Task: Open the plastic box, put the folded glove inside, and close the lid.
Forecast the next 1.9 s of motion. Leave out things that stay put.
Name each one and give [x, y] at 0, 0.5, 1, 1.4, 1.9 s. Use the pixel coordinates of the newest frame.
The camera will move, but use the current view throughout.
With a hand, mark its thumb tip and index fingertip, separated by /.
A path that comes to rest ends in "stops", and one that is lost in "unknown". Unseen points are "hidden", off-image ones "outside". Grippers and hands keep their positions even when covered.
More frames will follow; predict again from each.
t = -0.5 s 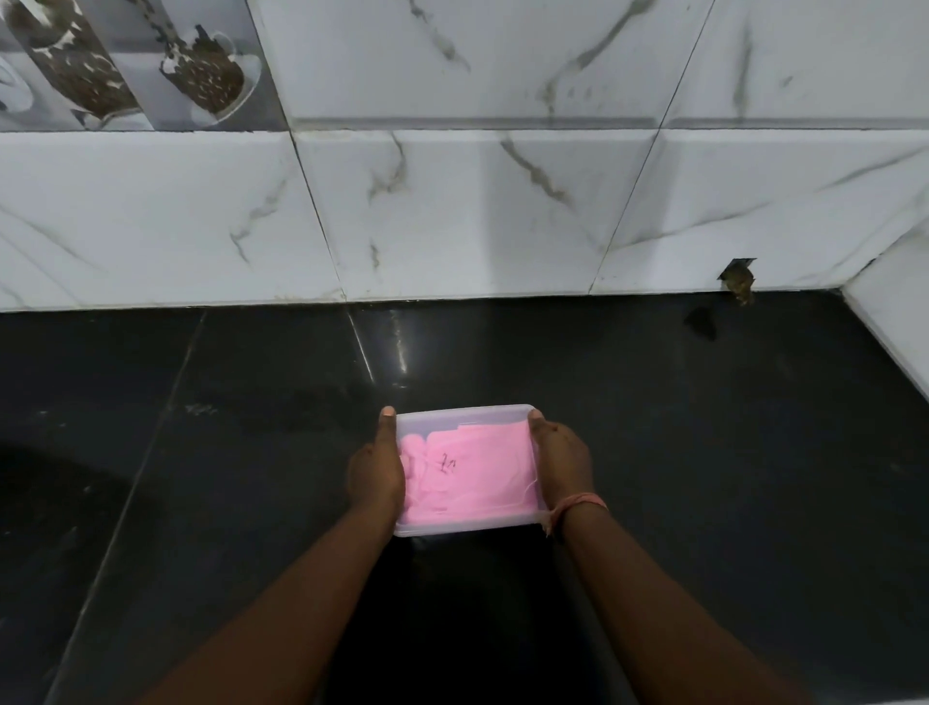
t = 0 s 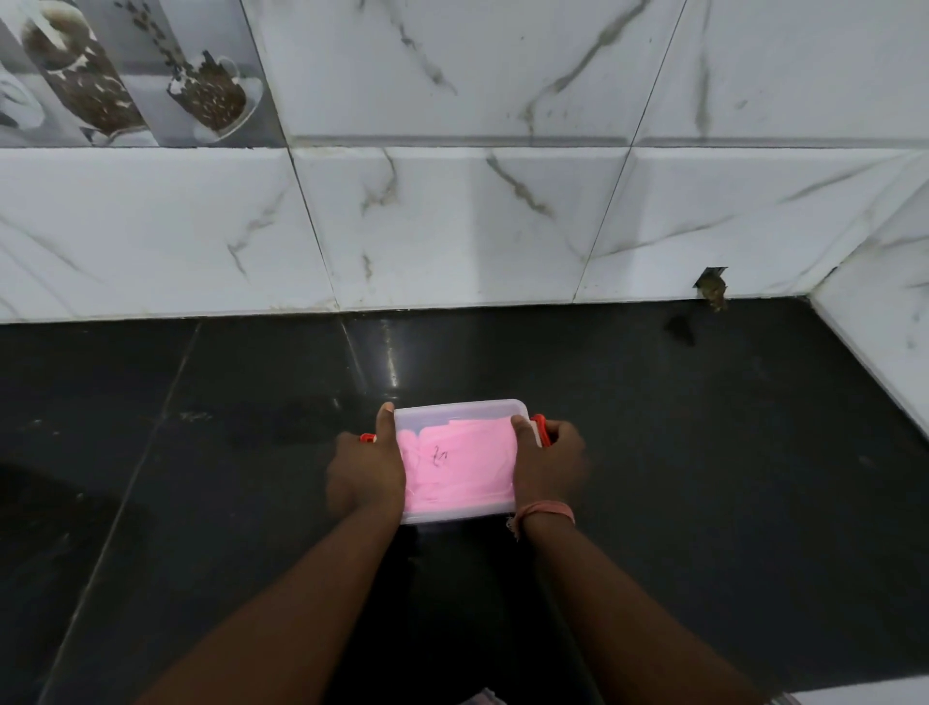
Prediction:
clear plastic box with red latches and pink glove inside: [457, 461] [454, 460] [458, 459] [460, 424] [460, 326]
left hand: [383, 403]/[369, 448] [402, 434]/[391, 455] [397, 441]/[385, 436] [391, 411]/[399, 411] [409, 337]/[416, 323]
right hand: [523, 415]/[536, 425] [529, 418]/[540, 409] [528, 418]/[534, 415] [524, 421]/[524, 409] [522, 322]/[523, 302]

